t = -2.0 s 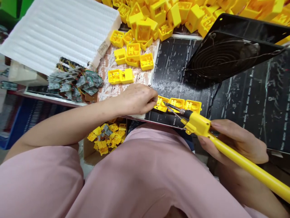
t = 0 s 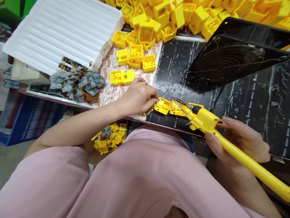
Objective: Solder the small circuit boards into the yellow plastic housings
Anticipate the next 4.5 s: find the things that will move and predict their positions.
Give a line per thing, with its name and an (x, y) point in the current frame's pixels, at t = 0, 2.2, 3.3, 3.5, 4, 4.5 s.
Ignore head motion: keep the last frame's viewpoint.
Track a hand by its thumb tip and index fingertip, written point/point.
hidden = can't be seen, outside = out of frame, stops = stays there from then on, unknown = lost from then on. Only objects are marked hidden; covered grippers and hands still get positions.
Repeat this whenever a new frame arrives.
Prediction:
yellow soldering gun: hidden (194, 98) (173, 94) (183, 92) (169, 92) hidden
yellow plastic housing: (178, 109) (173, 108) (156, 106) (157, 106) (154, 108) (157, 107)
yellow plastic housing: (195, 108) (184, 111) (175, 109) (172, 109) (174, 108) (176, 108)
small circuit board with wires: hidden (91, 81) (122, 100) (129, 104) (136, 107) hidden
left hand: (154, 98)/(155, 101) (86, 80)/(90, 75) (131, 101)/(136, 103) (128, 99)/(136, 89) (140, 99)/(142, 101) (149, 102)/(149, 104)

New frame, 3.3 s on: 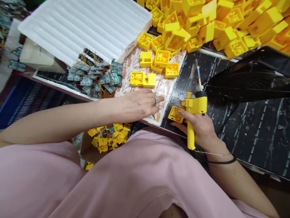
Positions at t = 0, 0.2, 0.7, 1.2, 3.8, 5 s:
yellow soldering gun: (197, 105) (207, 106) (195, 104) hidden (219, 111) (211, 139)
small circuit board with wires: (143, 103) (149, 108) (156, 112) hidden hidden hidden
left hand: (151, 105)/(154, 107) (150, 103)/(157, 94) (160, 105)/(160, 107) (168, 109)/(166, 110) (165, 105)/(168, 97) (167, 112)/(166, 113)
right hand: (175, 121)/(179, 112) (179, 124)/(187, 113) (176, 123)/(180, 114) unknown

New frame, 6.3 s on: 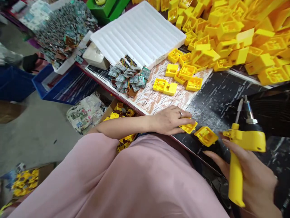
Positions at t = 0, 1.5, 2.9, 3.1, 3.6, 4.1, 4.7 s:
yellow soldering gun: hidden (217, 117) (280, 172) (260, 163) (215, 155) (223, 158) (227, 157)
yellow plastic housing: (206, 136) (189, 122) stops
left hand: (184, 133)/(193, 121) (179, 81)/(178, 77) (181, 116)/(181, 117) (181, 117)/(181, 118) (180, 118)/(179, 119) (181, 118)/(178, 118) (184, 118)/(178, 118)

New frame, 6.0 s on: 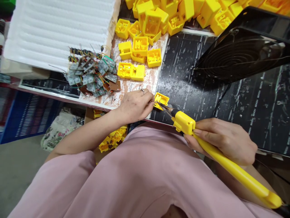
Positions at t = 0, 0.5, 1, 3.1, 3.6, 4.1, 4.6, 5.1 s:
yellow soldering gun: (184, 123) (196, 119) (196, 116) hidden (220, 104) (192, 85) (187, 87) (209, 87)
yellow plastic housing: (161, 101) (160, 101) (160, 101) (129, 125) hidden hidden hidden hidden
yellow plastic housing: (125, 70) (125, 70) (125, 70) (125, 70) (138, 83) (150, 95) (151, 99) (161, 98)
yellow plastic housing: (138, 72) (138, 72) (138, 72) (138, 72) (170, 98) (175, 97) (168, 106) (174, 105)
left hand: (152, 101)/(150, 102) (151, 101)/(150, 101) (151, 100)/(149, 102) (150, 112)/(157, 93) (158, 100)/(167, 86) (149, 104)/(150, 88) (148, 105)/(155, 86) (132, 58)/(133, 57)
right hand: (184, 131)/(191, 137) (201, 132)/(205, 130) (195, 125)/(206, 110) unknown

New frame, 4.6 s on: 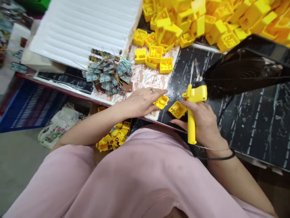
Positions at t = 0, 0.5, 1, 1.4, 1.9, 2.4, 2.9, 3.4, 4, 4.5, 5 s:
yellow soldering gun: (197, 94) (218, 96) (211, 97) (207, 98) (200, 92) (188, 88) (197, 92) (222, 101) (230, 119) (197, 118) (205, 119)
yellow plastic housing: (161, 102) (170, 103) (170, 103) (170, 103) (170, 103) (169, 102) (172, 105) (171, 103) stops
yellow plastic housing: (178, 110) (183, 110) (183, 109) (183, 109) (181, 108) (178, 106) (182, 110) (186, 109) stops
small circuit board with wires: hidden hidden hidden (113, 56) (147, 87) (156, 92) (151, 99) hidden hidden hidden hidden
left hand: (157, 108)/(166, 91) (149, 64)/(148, 63) (128, 62)/(115, 59) (107, 33)/(106, 44) (146, 75)/(146, 76) (156, 99)/(152, 88) (159, 81)/(157, 83) (162, 97)/(160, 99) (163, 96)/(163, 97) stops
right hand: (176, 119)/(185, 104) (184, 118)/(197, 102) (185, 114)/(192, 104) (184, 114)/(190, 105) (181, 111)/(181, 103) (169, 112)/(173, 100) (173, 114)/(178, 102) (192, 120)/(199, 111) (236, 124)/(248, 111) (191, 127)/(204, 130) (204, 127)/(213, 132)

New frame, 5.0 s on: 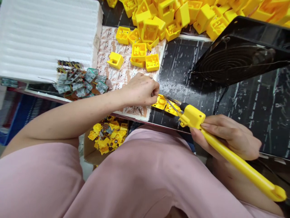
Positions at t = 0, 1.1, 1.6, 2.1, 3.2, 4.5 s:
yellow soldering gun: (193, 117) (189, 122) (184, 121) (203, 117) (205, 94) (222, 117)
yellow plastic housing: (159, 102) (161, 101) (161, 101) (161, 101) (164, 97) (162, 88)
left hand: (155, 95)/(153, 96) (152, 100)/(149, 101) (152, 100)/(149, 101) (153, 100)/(149, 101) (160, 98)/(167, 93) (145, 97)/(148, 100)
right hand: (193, 126)/(202, 131) (185, 133)/(200, 133) (183, 130)/(195, 132) (196, 129)/(207, 129) (177, 118)/(183, 104) (216, 130)/(242, 105)

